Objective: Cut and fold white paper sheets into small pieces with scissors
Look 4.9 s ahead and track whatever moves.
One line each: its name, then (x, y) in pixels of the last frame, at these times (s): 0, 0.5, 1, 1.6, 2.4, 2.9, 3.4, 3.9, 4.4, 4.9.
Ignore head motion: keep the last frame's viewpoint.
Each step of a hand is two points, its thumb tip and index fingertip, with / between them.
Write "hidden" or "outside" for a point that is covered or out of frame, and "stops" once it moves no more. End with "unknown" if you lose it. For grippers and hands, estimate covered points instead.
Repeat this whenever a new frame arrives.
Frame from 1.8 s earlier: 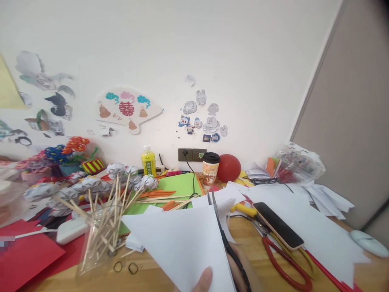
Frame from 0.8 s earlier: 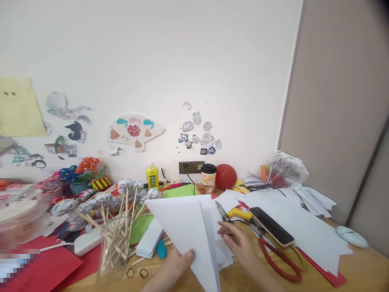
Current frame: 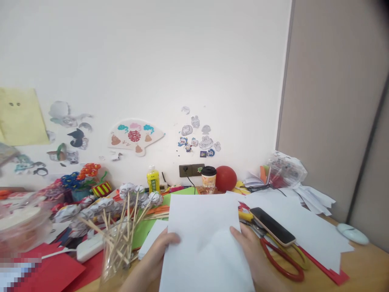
stack of white paper sheets: (204, 242) (205, 242) (206, 235) (217, 241) (220, 238) (219, 239) (215, 245) (216, 246) (217, 248) (222, 256)
left hand: (183, 243)/(184, 231) (182, 227)/(192, 231) (186, 236)/(189, 225) (207, 282)/(195, 222) (190, 234)/(195, 226) (202, 257)/(216, 244) unknown
right hand: (230, 226)/(225, 224) (232, 226)/(222, 232) (233, 241)/(222, 231) (242, 268)/(224, 249) (234, 246)/(218, 240) (228, 243)/(219, 237) (224, 241)/(226, 224) (226, 241)/(226, 223) (229, 236)/(222, 226) (232, 229)/(225, 227)

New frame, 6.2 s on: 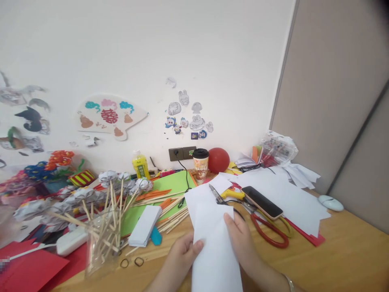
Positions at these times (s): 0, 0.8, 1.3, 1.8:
stack of white paper sheets: (215, 247) (226, 239) (222, 238) (208, 230)
left hand: (208, 239)/(212, 249) (210, 248)/(204, 261) (208, 248)/(201, 225) unknown
right hand: (225, 212)/(220, 209) (243, 198)/(239, 200) unknown

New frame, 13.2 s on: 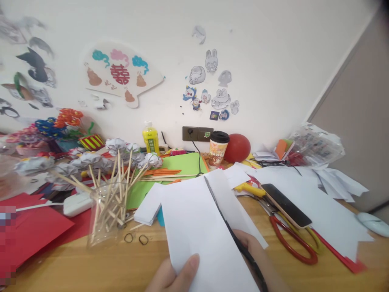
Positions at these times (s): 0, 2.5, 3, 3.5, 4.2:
black-handled scissors: (234, 237) hidden (229, 233) (228, 231) (264, 201)
stack of white paper sheets: hidden hidden (193, 230) (192, 235) (162, 216)

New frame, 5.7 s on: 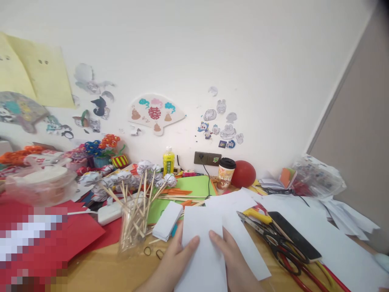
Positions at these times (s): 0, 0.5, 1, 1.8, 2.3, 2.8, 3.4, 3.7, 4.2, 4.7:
stack of white paper sheets: (203, 247) (217, 265) (209, 229) (210, 249) (211, 235) (205, 235) (205, 244) (197, 243) (209, 262) (211, 264)
left hand: (198, 234)/(192, 214) (206, 262)/(216, 239) (192, 236)/(193, 224) (195, 234)/(198, 232) (196, 242)/(204, 225) (194, 235)/(199, 232) (206, 256)/(209, 233) (202, 241)/(205, 244) (208, 244)/(207, 243) (210, 249)/(214, 252)
right hand: (213, 232)/(210, 222) (219, 252)/(211, 240) (240, 224)/(239, 217) (236, 235)/(232, 224) (232, 240)/(222, 234) (228, 240)/(221, 240) (211, 256)/(211, 226) (204, 266)/(207, 227) (218, 241)/(213, 235) (218, 241)/(214, 233)

